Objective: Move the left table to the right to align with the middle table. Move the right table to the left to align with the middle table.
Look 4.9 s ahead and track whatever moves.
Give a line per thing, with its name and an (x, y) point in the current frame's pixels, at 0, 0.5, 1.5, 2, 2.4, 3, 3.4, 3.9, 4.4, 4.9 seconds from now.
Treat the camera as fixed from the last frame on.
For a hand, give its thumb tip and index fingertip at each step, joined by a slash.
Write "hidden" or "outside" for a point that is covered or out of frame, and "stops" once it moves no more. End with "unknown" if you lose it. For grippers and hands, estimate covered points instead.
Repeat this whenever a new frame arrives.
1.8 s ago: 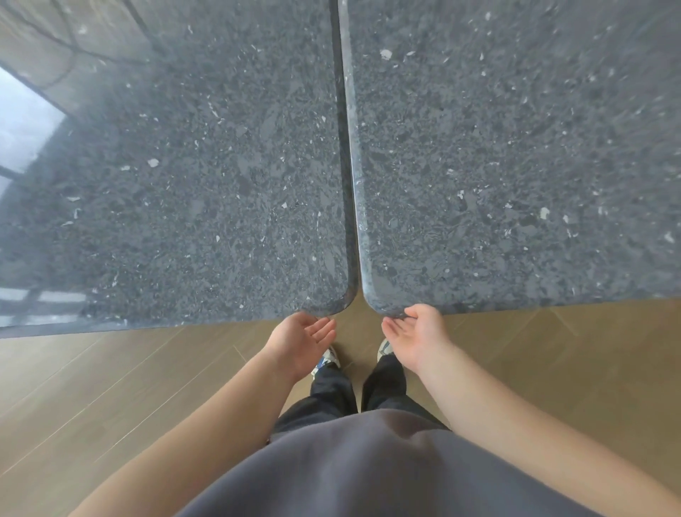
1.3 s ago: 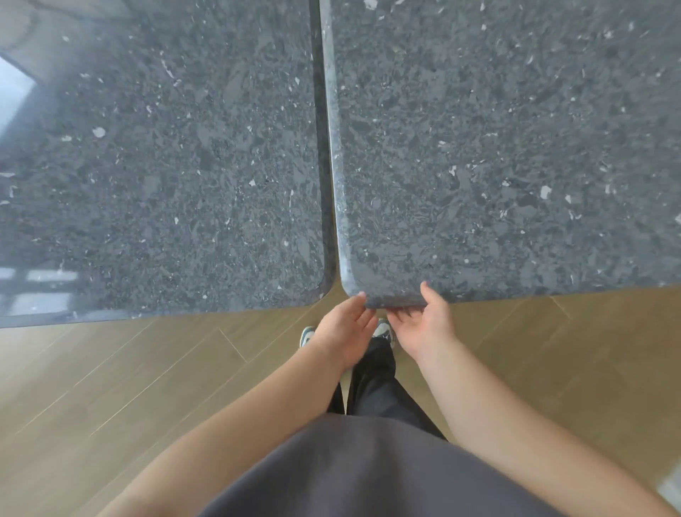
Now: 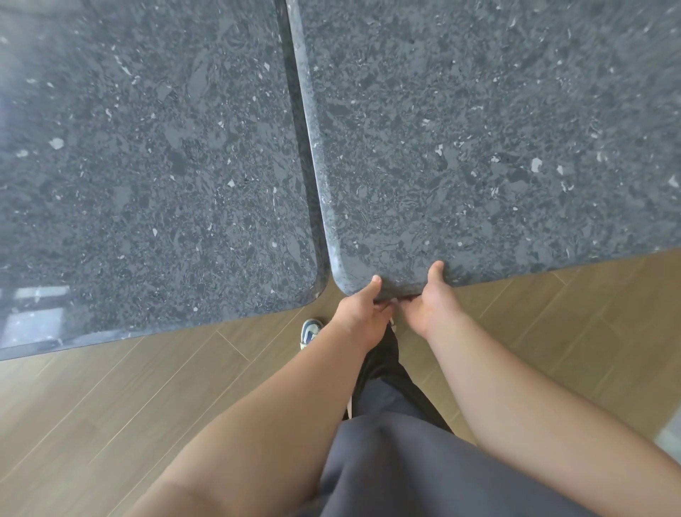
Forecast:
dark speckled stone-top table: (500, 117) (496, 60) stops
left hand: (384, 280)/(380, 283) (258, 335)/(270, 318) outside outside outside outside outside outside outside outside
right hand: (439, 256)/(415, 271) (422, 303)/(413, 282) outside outside outside outside outside outside outside outside

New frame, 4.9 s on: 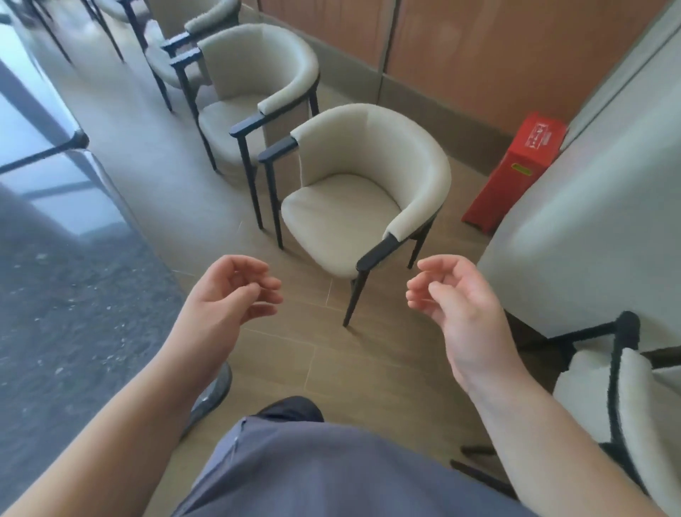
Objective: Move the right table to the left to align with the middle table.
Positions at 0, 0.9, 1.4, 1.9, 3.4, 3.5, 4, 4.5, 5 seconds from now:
dark speckled stone-top table: (64, 320) (64, 320) (64, 320) (64, 320) (33, 343) (32, 345) (17, 351) stops
left hand: (250, 289)/(265, 274) (101, 158)/(102, 137) (67, 135)/(61, 118) (32, 193)/(23, 180) (99, 216)/(107, 217) stops
right hand: (434, 286)/(417, 270) (204, 98)/(184, 91) (121, 75)/(102, 73) (66, 121)/(48, 126) (75, 169)/(85, 179) (74, 169)/(87, 179) (75, 168)/(92, 180) (74, 167)/(88, 178) (77, 169)/(94, 181)

